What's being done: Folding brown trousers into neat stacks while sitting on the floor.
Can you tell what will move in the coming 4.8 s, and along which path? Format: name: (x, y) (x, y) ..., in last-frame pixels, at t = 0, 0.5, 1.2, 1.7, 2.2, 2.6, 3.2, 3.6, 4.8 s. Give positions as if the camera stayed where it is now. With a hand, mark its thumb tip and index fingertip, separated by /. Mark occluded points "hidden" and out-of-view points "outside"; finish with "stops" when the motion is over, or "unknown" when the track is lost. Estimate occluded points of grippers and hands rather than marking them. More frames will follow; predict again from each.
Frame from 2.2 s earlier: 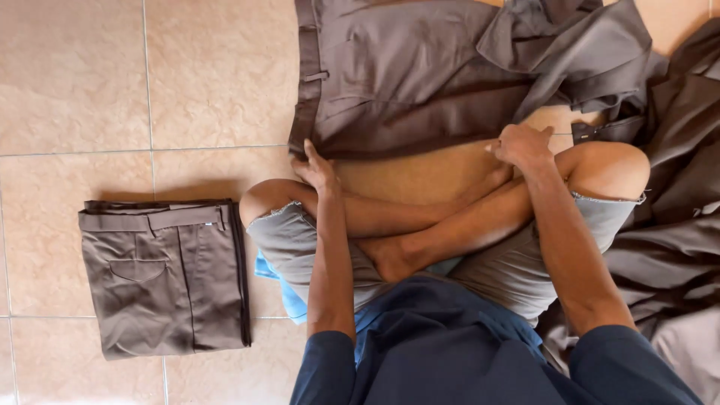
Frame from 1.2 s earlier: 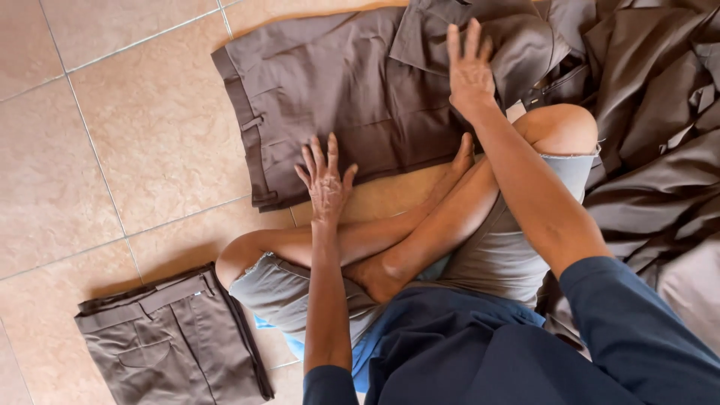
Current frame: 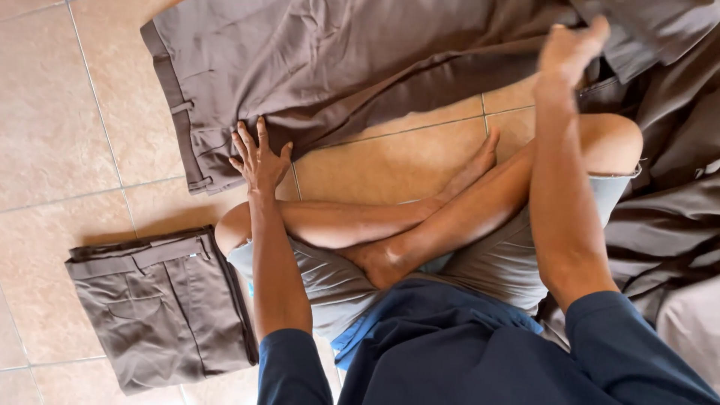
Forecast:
brown trousers: (377, 56) (371, 71) (362, 93) (365, 101) (369, 102) (364, 86) (346, 77) (325, 82) (301, 92)
left hand: (289, 147)/(258, 120) (292, 142)/(258, 114) (298, 151)/(284, 134) (308, 134)/(275, 112) (326, 137)/(312, 112) (300, 130)/(294, 114) (338, 134)/(314, 106) (324, 137)/(325, 132) (267, 160)/(264, 122)
right hand: (558, 40)/(565, 30) (505, 84)/(492, 80) (418, 116)/(413, 101) (425, 142)/(419, 123) (416, 127)/(418, 106) (437, 118)/(433, 93) (445, 108)/(440, 86) (440, 107)/(439, 84) (432, 87)/(438, 51)

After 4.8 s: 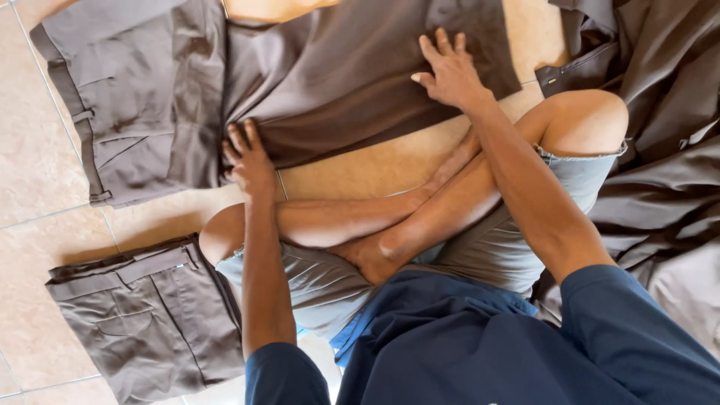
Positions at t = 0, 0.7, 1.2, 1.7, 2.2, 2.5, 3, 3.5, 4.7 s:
brown trousers: (287, 88) (294, 92) (301, 86) (301, 92) (283, 85) (232, 101) (281, 80) (296, 72) (312, 74)
left hand: (257, 159)/(250, 120) (298, 179)/(284, 124) (319, 116)/(294, 99) (361, 82)/(328, 49) (323, 99)/(328, 87) (227, 134)/(254, 125) (336, 115)/(327, 118) (332, 103)/(322, 104) (323, 122)/(318, 123)
right hand: (422, 74)/(427, 36) (498, 56)/(510, 44) (514, 51)/(524, 43) (515, 60)/(523, 47) (460, 9)/outside (334, 63)/(333, 56) (451, 53)/(463, 44) (481, 42)/(490, 46) (473, 49)/(491, 51)

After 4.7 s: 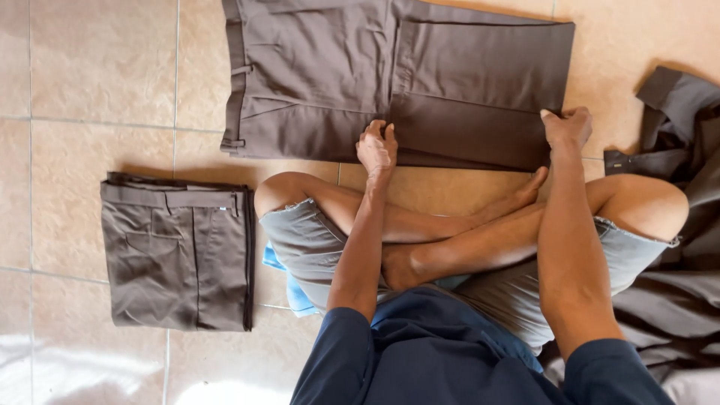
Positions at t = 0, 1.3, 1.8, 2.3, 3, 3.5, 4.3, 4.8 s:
brown trousers: (394, 81) (396, 85) (428, 94) (375, 92) (412, 82) (418, 92) (418, 81) (424, 51)
left hand: (390, 128)/(384, 127) (393, 133)/(392, 109) (428, 155)/(421, 142) (416, 164)/(428, 163) (436, 178)/(439, 175) (385, 135)/(357, 115) (368, 102)/(374, 81) (459, 102)/(474, 104)
right hand: (548, 109)/(563, 117) (553, 114)/(561, 123) (629, 83)/(644, 81) (342, 61)/(334, 54) (484, 112)/(509, 106) (463, 73)/(482, 44) (430, 49)/(445, 34) (547, 58)/(506, 37)

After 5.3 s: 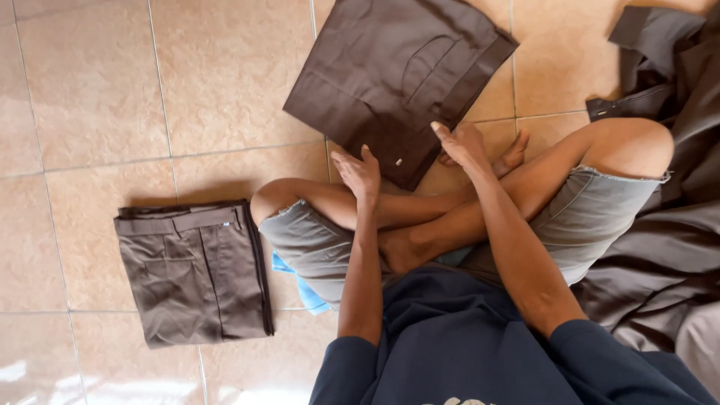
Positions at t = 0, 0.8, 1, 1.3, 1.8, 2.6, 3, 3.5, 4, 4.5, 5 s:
brown trousers: (399, 84) (404, 85) (410, 81) (421, 82) (423, 80) (387, 87) (387, 85) (391, 92) (393, 96) stops
left hand: (369, 150)/(344, 145) (322, 138)/(312, 137) (370, 161)/(375, 157) (330, 118)/(314, 124) (314, 106)/(297, 111) (325, 143)/(314, 147) (327, 144)/(319, 143) (325, 138)/(314, 138) (328, 132)/(320, 137) (329, 127)/(322, 134) (332, 127)/(316, 123)
right hand: (431, 131)/(448, 140) (464, 122)/(474, 121) (503, 67)/(511, 44) (418, 175)/(417, 158) (426, 189)/(415, 176) (467, 112)/(481, 110) (473, 111)/(486, 103) (464, 105)/(477, 102) (464, 98)/(479, 102) (462, 94)/(480, 100) (457, 94)/(469, 92)

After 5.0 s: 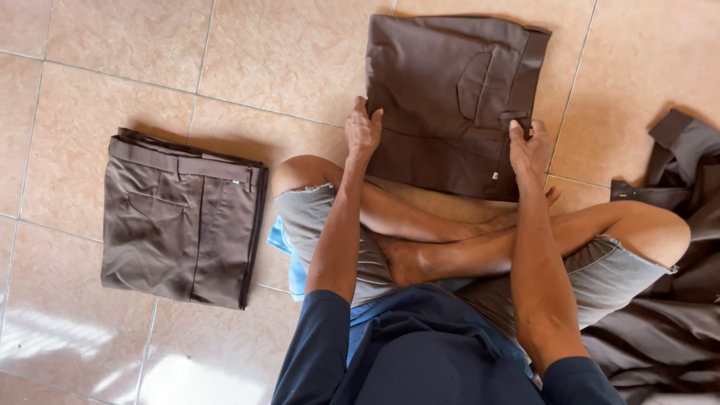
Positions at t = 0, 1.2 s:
brown trousers: (452, 106) (90, 240)
left hand: (382, 109)/(366, 99) (20, 349)/outside
right hand: (512, 123)/(522, 125) (134, 111)/(135, 99)

